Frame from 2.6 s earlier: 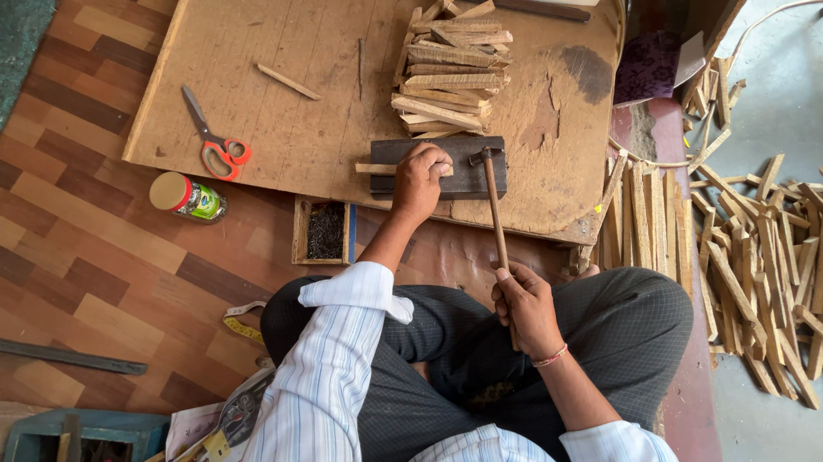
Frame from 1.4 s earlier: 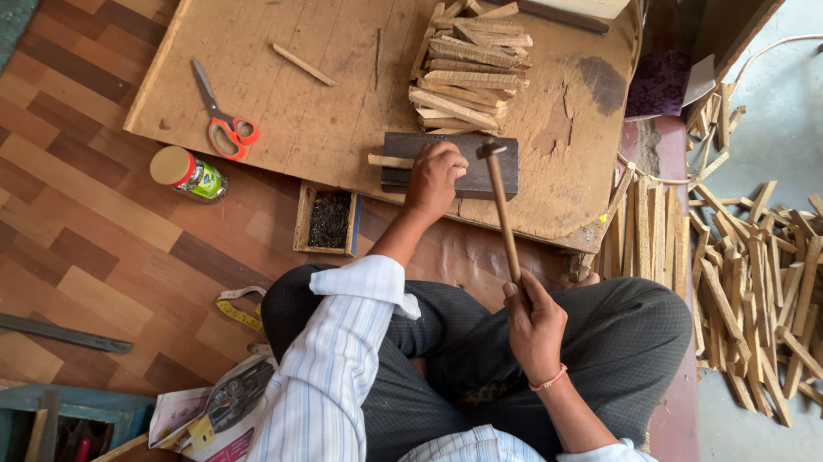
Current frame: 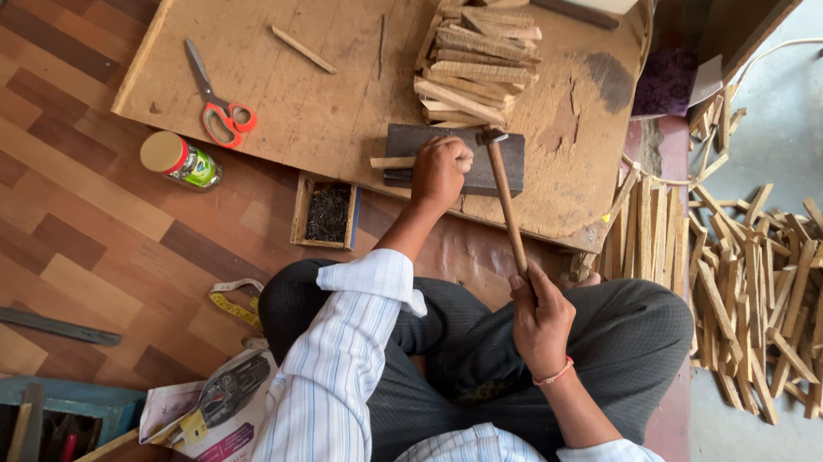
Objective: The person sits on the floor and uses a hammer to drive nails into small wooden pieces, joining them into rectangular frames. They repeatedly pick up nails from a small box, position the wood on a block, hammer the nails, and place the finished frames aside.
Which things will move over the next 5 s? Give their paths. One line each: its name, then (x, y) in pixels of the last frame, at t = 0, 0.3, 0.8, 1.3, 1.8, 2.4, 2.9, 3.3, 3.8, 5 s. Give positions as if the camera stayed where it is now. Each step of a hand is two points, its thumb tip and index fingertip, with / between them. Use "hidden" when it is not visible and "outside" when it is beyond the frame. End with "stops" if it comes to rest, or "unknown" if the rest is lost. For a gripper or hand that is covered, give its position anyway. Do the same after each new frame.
wooden-handled hammer: (507, 208) (506, 211) (522, 217) (504, 226) (503, 223) (503, 224) (509, 226) (509, 226) (510, 227) (502, 214)
short mitred wooden stick: (414, 162) (413, 161) (431, 116) (417, 151) (415, 155) stops
left hand: (463, 157)/(465, 157) (463, 161)/(465, 156) (443, 127)/(443, 119) (385, 128)/(367, 145) (325, 225)/(340, 220) (326, 209)/(332, 206) (460, 146)/(467, 143) (459, 154)/(462, 154) stops
right hand: (518, 273)/(525, 256) (517, 274)/(523, 260) (519, 274)/(515, 263) (508, 276)/(494, 270) (507, 277)/(493, 271) (507, 277)/(495, 273) (508, 278)/(496, 272) (509, 278)/(495, 273) (509, 278)/(495, 271) (514, 272)/(520, 257)

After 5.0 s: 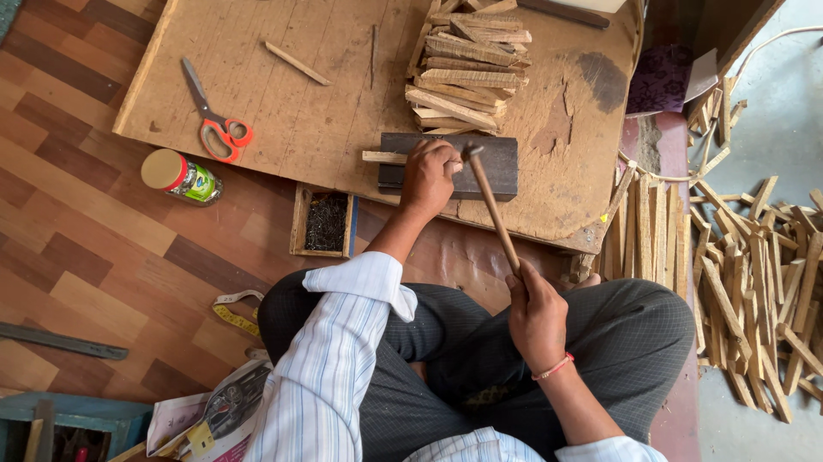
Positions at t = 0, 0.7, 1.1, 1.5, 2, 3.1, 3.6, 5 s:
wooden-handled hammer: (496, 218) (502, 210) (499, 210) (523, 217) (516, 212) (508, 228) (508, 228) (508, 234)
short mitred wooden stick: (405, 159) (405, 160) (406, 161) (416, 142) (458, 99) stops
short mitred wooden stick: (296, 63) (296, 63) (296, 63) (296, 63) (296, 63) (296, 63) (296, 63) (410, 171)
left hand: (454, 161)/(454, 162) (451, 160)/(454, 160) (446, 165)/(450, 158) (458, 151)/(467, 150) (358, 72)/(367, 44) (335, 174)/(333, 176) (319, 234)/(331, 235) (460, 162)/(464, 162)
right hand: (510, 277)/(517, 260) (515, 275)/(521, 259) (512, 270)/(520, 252) (522, 275)/(518, 267) (519, 273)/(510, 268) (511, 277)/(498, 272) (510, 275)/(495, 271) (509, 280)/(494, 277)

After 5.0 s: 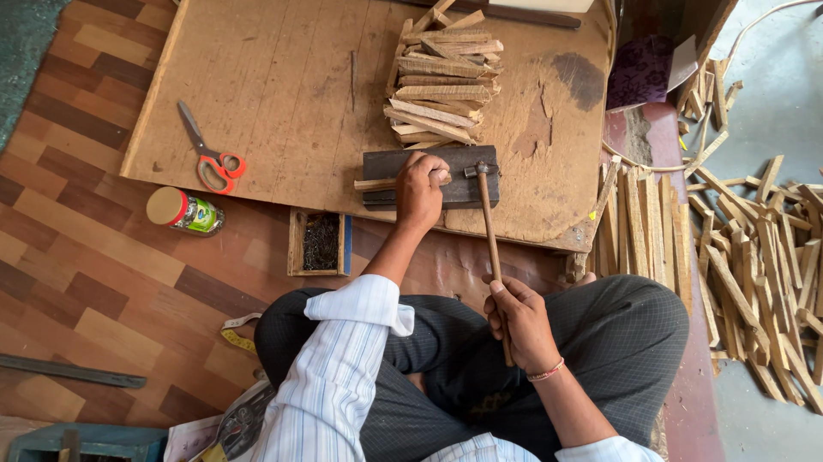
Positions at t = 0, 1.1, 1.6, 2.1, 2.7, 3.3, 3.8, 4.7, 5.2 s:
wooden-handled hammer: (491, 236) (500, 215) (495, 217) (497, 216) (508, 217) (476, 226) (475, 226) (496, 229) (494, 230)
short mitred wooden stick: (396, 184) (400, 181) (401, 182) (401, 183) (420, 172) (406, 184) stops
left hand: (439, 170)/(443, 169) (445, 172)/(447, 174) (448, 171)/(442, 155) (441, 181)/(443, 150) (398, 138)/(392, 138) (340, 177)/(330, 195) (323, 251)/(334, 248) (318, 252)/(335, 246) (323, 243)/(331, 242)
right hand: (495, 282)/(482, 280) (524, 273)/(528, 257) (520, 271)/(524, 255) (520, 271)/(526, 251) (520, 275)/(528, 259) (499, 272)/(501, 256) (493, 272)/(497, 257) (502, 278)/(501, 268) (502, 279)/(496, 271)

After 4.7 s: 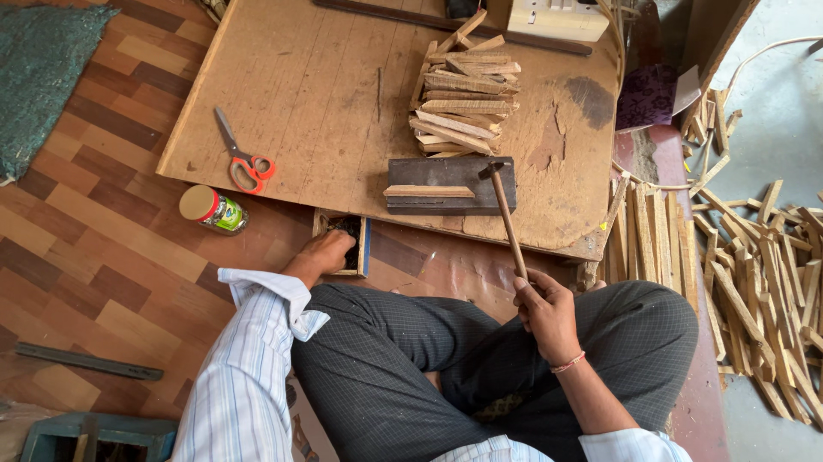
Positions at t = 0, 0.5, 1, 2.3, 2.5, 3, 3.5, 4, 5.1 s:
wooden-handled hammer: (511, 234) (509, 236) (511, 238) (525, 226) (527, 225) (514, 224) (502, 229) (501, 223) (519, 220)
left hand: (337, 253)/(353, 249) (342, 245)/(349, 244) (354, 230)/(352, 231) (466, 180)/(467, 178) stops

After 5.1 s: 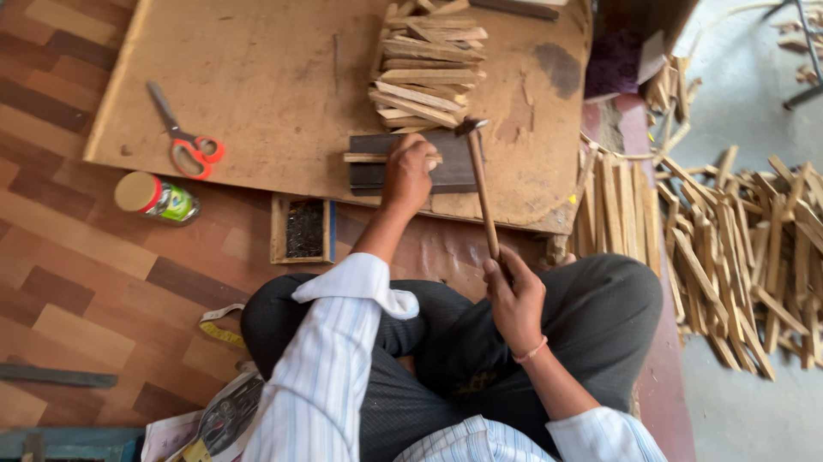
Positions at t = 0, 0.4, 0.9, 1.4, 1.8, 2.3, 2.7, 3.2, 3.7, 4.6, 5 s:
wooden-handled hammer: (485, 196) (523, 214) (509, 209) (509, 209) (509, 209) (509, 209) (509, 209) (509, 209) (509, 209) (542, 139) (523, 152)
short mitred wooden stick: (387, 158) (386, 151) (385, 153) (402, 160) (373, 158) (360, 153) (365, 104) (343, 111) (342, 109) (346, 108) (353, 107)
long mitred wooden stick: hidden hidden hidden hidden hidden (561, 129) (414, 155) (412, 160) (411, 157) (414, 140) (418, 133)
left hand: (430, 159)/(434, 150) (434, 160)/(430, 158) (390, 190)/(394, 179) (401, 197)/(407, 194) (407, 198)/(407, 191) (433, 159)/(426, 135) (433, 114)/(431, 90) (406, 119)/(408, 100) (406, 113)/(405, 98) (415, 100)/(408, 91) (424, 99)/(416, 90)
right hand: (489, 259)/(492, 244) (495, 232)/(487, 233) (574, 154)/(595, 143) (594, 156)/(599, 159) (608, 191)/(620, 185) (544, 143)/(561, 125) (415, 142)/(424, 131) (401, 147)/(419, 143) (399, 145)/(415, 135) (546, 222)/(542, 204) (575, 220)/(575, 187)

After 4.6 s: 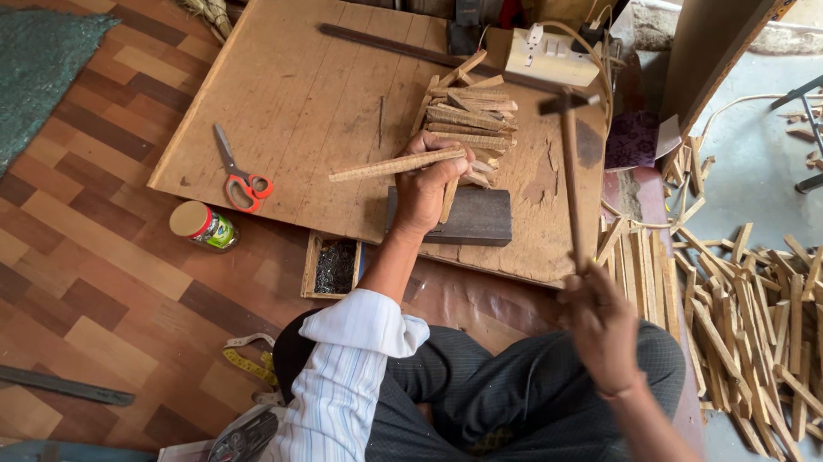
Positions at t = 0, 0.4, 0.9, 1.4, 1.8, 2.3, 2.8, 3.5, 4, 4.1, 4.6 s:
wooden-handled hammer: (574, 205) (559, 217) (625, 166) (575, 196) (555, 219) (521, 287) (505, 301) stops
short mitred wooden stick: (397, 164) (405, 164) (404, 166) (400, 170) (398, 170) (378, 165) (549, 99) (546, 122) stops
long mitred wooden stick: (450, 195) (454, 189) (454, 195) (452, 198) (448, 201) (459, 211) (580, 158) (575, 174) stops
short mitred wooden stick: hidden hidden hidden hidden hidden hidden hidden (454, 164) (427, 199) (420, 203) (403, 207)
long mitred wooden stick: hidden hidden hidden hidden hidden hidden hidden hidden hidden (636, 253) (661, 209)
left hand: (458, 162)/(452, 153) (467, 161)/(459, 153) (467, 164)/(459, 156) (464, 170)/(460, 157) (462, 167)/(455, 159) (448, 144)/(447, 135) (456, 154)/(467, 128) (460, 196)/(455, 183) (456, 222)/(449, 210) (458, 226)/(451, 214) (445, 233)/(444, 215)
right hand: (573, 282)/(569, 264) (605, 284)/(605, 252) (631, 272)/(639, 240) (619, 271)/(620, 239) (608, 287)/(607, 258) (515, 314)/(534, 293) (557, 203)/(566, 218) (615, 221)/(615, 233) (629, 266)/(640, 263) (631, 266)/(637, 263) (657, 220)/(670, 197)

